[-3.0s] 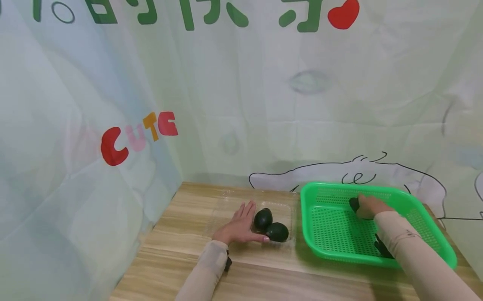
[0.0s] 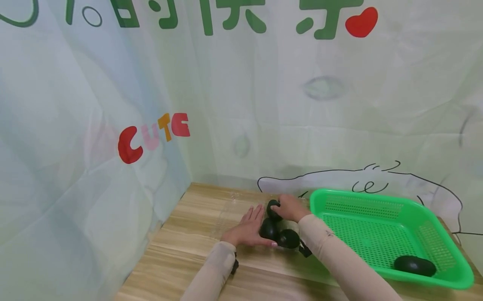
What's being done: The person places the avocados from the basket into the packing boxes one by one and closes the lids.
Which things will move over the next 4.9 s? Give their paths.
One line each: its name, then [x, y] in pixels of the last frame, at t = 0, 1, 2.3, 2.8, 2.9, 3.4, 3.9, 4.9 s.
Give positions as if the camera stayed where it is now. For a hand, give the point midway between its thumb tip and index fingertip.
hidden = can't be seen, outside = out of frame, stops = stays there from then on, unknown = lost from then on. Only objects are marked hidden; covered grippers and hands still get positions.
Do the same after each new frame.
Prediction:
dark green avocado: [414, 266] hidden hidden hidden hidden [406, 258] [405, 250] [404, 243]
right hand: [266, 206] [333, 209] unknown

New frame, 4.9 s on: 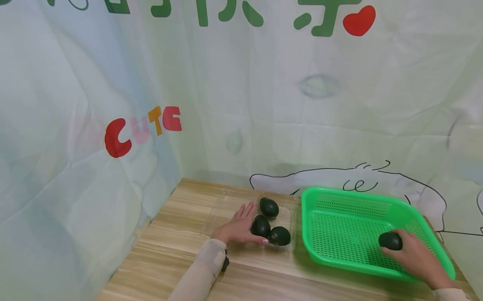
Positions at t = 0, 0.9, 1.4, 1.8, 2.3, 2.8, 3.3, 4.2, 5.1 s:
dark green avocado: [392, 242] [379, 232] [367, 223] [357, 219] [343, 213] [336, 210] [325, 207] [298, 199] [284, 205]
right hand: [373, 237] [360, 228] [348, 222] [338, 218] [326, 214] [320, 210] [309, 207] [283, 200] [271, 209]

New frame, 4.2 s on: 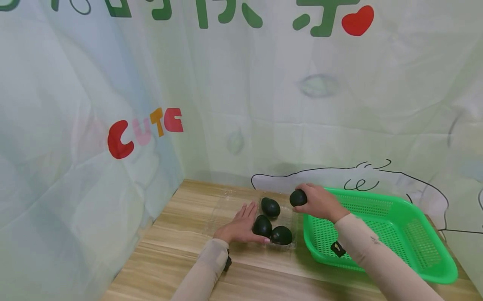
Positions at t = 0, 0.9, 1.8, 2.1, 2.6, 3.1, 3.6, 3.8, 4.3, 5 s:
dark green avocado: [299, 198] [285, 205] [284, 209] [284, 210] [283, 212] [283, 213] stops
right hand: [284, 199] [272, 209] [273, 212] [272, 213] [272, 214] [272, 215] [273, 215] stops

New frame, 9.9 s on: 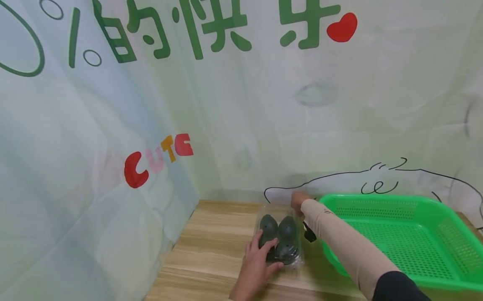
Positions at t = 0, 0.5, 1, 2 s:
left hand: [271, 251] [270, 246] [270, 236] unknown
right hand: [286, 208] [284, 207] [280, 217] unknown

